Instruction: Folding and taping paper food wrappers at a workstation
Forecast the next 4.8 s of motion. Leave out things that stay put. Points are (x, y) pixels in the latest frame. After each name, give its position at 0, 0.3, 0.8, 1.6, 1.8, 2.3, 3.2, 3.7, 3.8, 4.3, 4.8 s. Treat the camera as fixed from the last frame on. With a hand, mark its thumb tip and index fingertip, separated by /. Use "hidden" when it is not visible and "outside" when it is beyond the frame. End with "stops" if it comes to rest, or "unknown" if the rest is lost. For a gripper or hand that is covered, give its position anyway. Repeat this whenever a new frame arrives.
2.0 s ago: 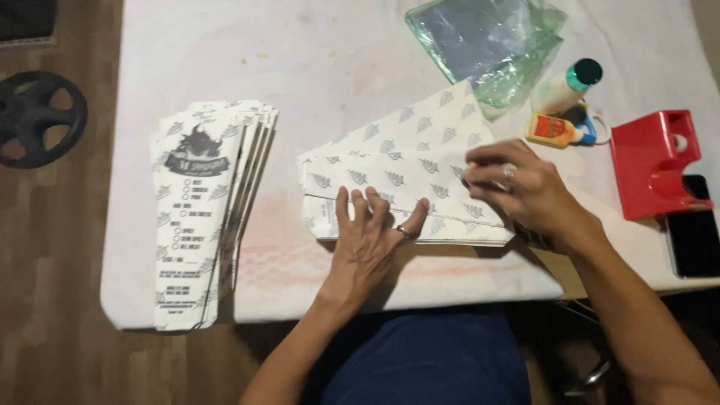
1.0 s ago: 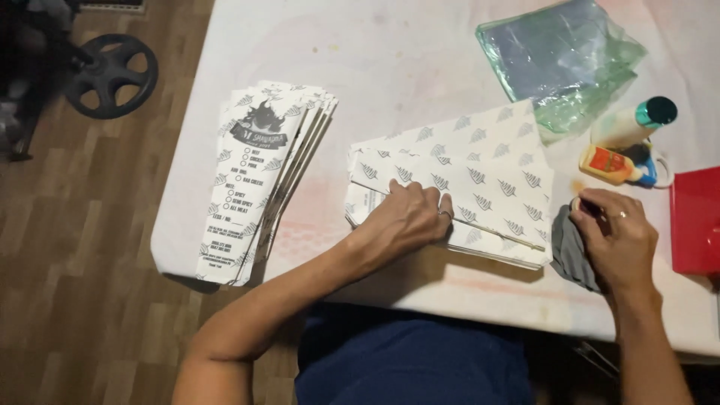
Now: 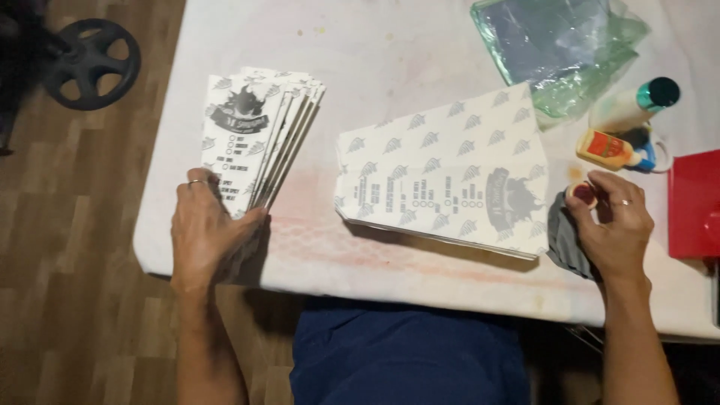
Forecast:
left hand: (263, 209)/(213, 181) (272, 208)/(210, 169) (422, 228)/(424, 216) (419, 222)/(418, 219) (418, 223)/(416, 218) (422, 226)/(418, 217) (420, 215)/(414, 215) (397, 218)/(393, 215) (371, 218)/(370, 212) (360, 206)/(349, 207) (365, 202)/(347, 209)
right hand: (572, 194)/(593, 176) (506, 215)/(510, 198) (448, 233)/(452, 226) (451, 228)/(450, 226) (451, 230)/(450, 226) (451, 230)/(449, 225) (450, 222)/(454, 221) (425, 228)/(428, 226) (425, 228)/(428, 227) (424, 223)/(429, 226) (428, 214)/(432, 211)

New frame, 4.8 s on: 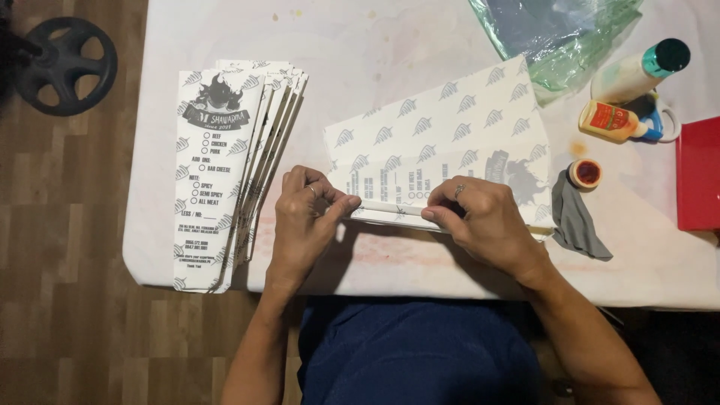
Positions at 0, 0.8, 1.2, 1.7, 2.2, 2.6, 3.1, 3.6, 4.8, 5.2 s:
small round cream jar with red center: (585, 173) (585, 173) (585, 173) (585, 173) (585, 173) (585, 173) (585, 173) (494, 211) (447, 208) (404, 204)
left hand: (358, 198)/(340, 207) (381, 212)/(379, 209) (390, 238)/(404, 211) (361, 241)/(412, 211) (374, 221)/(454, 214) (396, 234)/(454, 212) (416, 264)/(453, 210) (391, 229)/(454, 211) (390, 231)/(413, 204) (426, 264)/(383, 208)
right hand: (426, 207)/(430, 203) (427, 206)/(433, 204) (453, 214)/(456, 212) (452, 212)/(457, 209) (480, 216)/(491, 214) (484, 212)/(494, 209) (567, 210)/(578, 206) (491, 227)/(496, 209) (443, 225)/(441, 203) (402, 219)/(399, 193)

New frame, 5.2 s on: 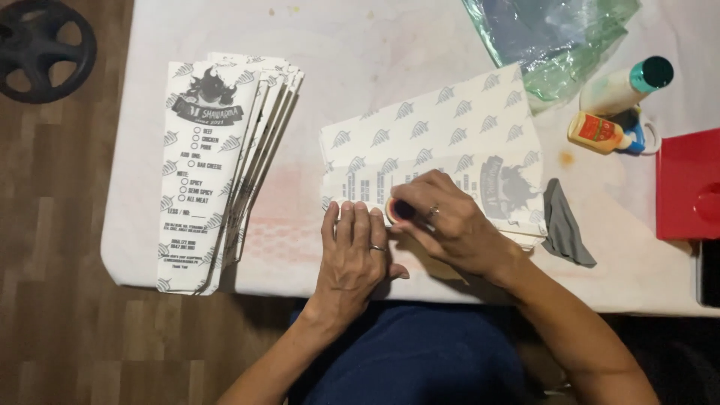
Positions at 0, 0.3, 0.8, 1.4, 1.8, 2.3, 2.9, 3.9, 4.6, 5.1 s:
printed shawarma paper wrapper: (439, 159) (436, 159) (439, 163) (438, 165) (436, 161) (438, 158) (434, 155) (433, 174) (434, 190) (437, 192)
small round cream jar with red center: (399, 209) (397, 213) (386, 210) (310, 196) (318, 193) (297, 196) stops
left hand: (418, 269)/(377, 212) (417, 271)/(377, 205) (415, 235)/(395, 208) (320, 204)/(312, 196) (330, 200)/(321, 193) (378, 239)/(386, 228) (421, 239)/(415, 210) (430, 238)/(414, 203) (377, 195)/(377, 190) (375, 200)/(379, 199)
right hand: (397, 224)/(394, 198) (386, 231)/(387, 197) (423, 235)/(425, 222) (427, 234)/(426, 223) (424, 232)/(423, 219) (428, 218)/(428, 218) (422, 210)/(422, 209) (440, 193)/(440, 172) (424, 205)/(428, 209) (455, 214)/(454, 216)

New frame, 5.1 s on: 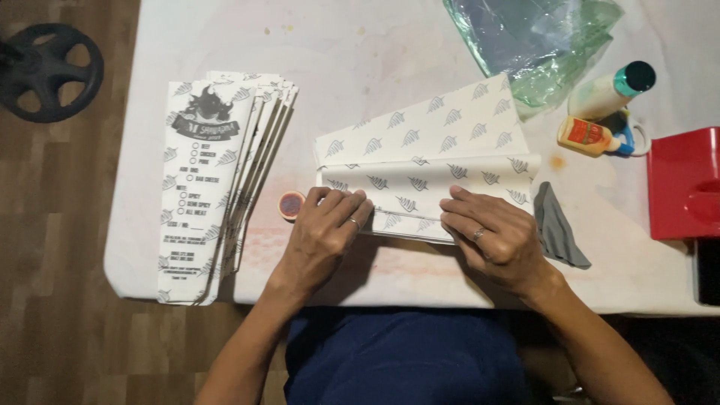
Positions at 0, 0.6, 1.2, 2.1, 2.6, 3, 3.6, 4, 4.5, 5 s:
small round cream jar with red center: (292, 205) (292, 205) (292, 205) (292, 205) (292, 205) (292, 205) (292, 205) (349, 194) (424, 180) (505, 165)
left hand: (366, 208)/(370, 206) (357, 201)/(369, 201) (363, 201)/(383, 201) (391, 218)/(392, 214) (402, 226)/(409, 214) (399, 216)/(410, 208) (424, 249)/(416, 253) (429, 254)/(425, 252) (428, 252)/(435, 238) (403, 240)/(436, 212)
right hand: (444, 219)/(443, 222) (505, 231)/(504, 224) (505, 223)/(508, 221) (496, 226)/(497, 227) (483, 224)/(473, 223) (478, 232)/(458, 226) (295, 211)/(283, 202) (342, 188)/(326, 176) (321, 180)/(308, 179) (510, 189)/(498, 164)

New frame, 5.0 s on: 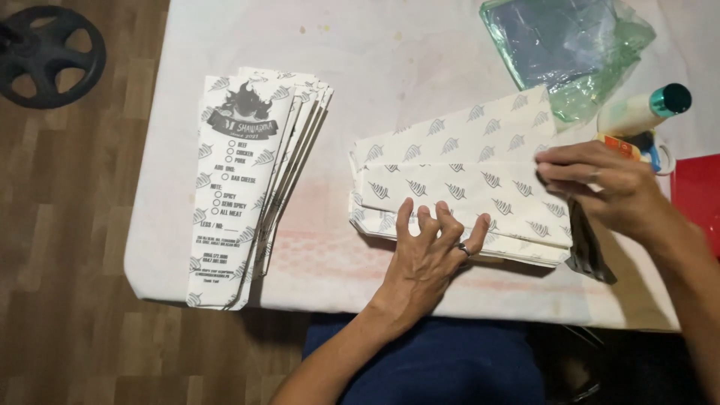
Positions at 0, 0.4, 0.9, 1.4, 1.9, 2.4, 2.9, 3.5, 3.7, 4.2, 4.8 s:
printed shawarma paper wrapper: (464, 207) (468, 213) (467, 205) (471, 205) (477, 204) (470, 210) (361, 150) (243, 179) (242, 178) (244, 175) (245, 181)
small round cream jar with red center: (547, 172) (549, 171) (552, 170) (562, 177) (571, 184) (580, 190) (582, 190) (597, 191) (607, 189) stops
left hand: (442, 243)/(484, 215) (469, 254)/(477, 238) (474, 256)/(487, 218) (476, 256)/(480, 223) (448, 222)/(484, 209) (475, 226)/(461, 222) (301, 153)/(306, 120) (282, 217)/(225, 169) (283, 216)/(225, 167) (289, 208)/(232, 166) (449, 237)/(454, 223)
right hand: (553, 196)/(543, 171) (367, 183)/(358, 181) (547, 179)/(546, 168) (430, 186)/(421, 176) (579, 188)/(579, 177) (578, 189)/(578, 179) (577, 190)/(580, 177) (589, 187)/(596, 171) (543, 221)/(548, 206) (481, 240)/(492, 233) (478, 240)/(479, 234)

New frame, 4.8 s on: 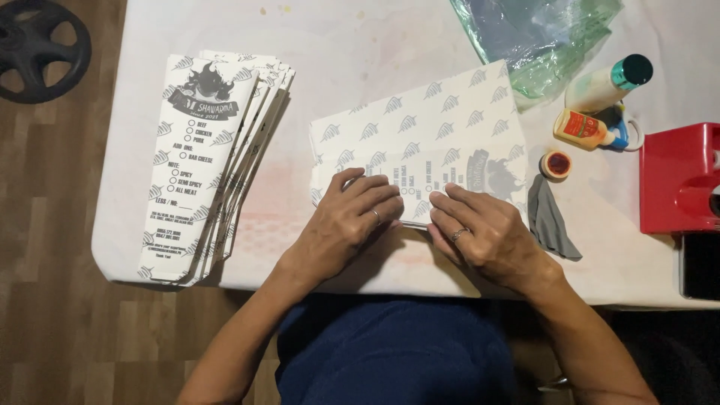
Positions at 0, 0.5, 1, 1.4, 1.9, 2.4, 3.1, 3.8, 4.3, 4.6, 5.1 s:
left hand: (402, 217)/(406, 203) (400, 216)/(402, 206) (401, 216)/(403, 204) (402, 216)/(402, 202) (403, 211)/(402, 201) (400, 205)/(396, 205) (389, 206)/(385, 206) (337, 198)/(328, 201) (342, 194)/(325, 201) (342, 192)/(327, 201) (338, 193)/(333, 193)
right hand: (429, 220)/(430, 213) (427, 218)/(433, 213) (424, 219)/(432, 211) (425, 218)/(431, 212) (428, 212)/(432, 211) (426, 210)/(432, 209) (406, 212)/(405, 214) (406, 210)/(409, 212) (407, 207)/(406, 198) stops

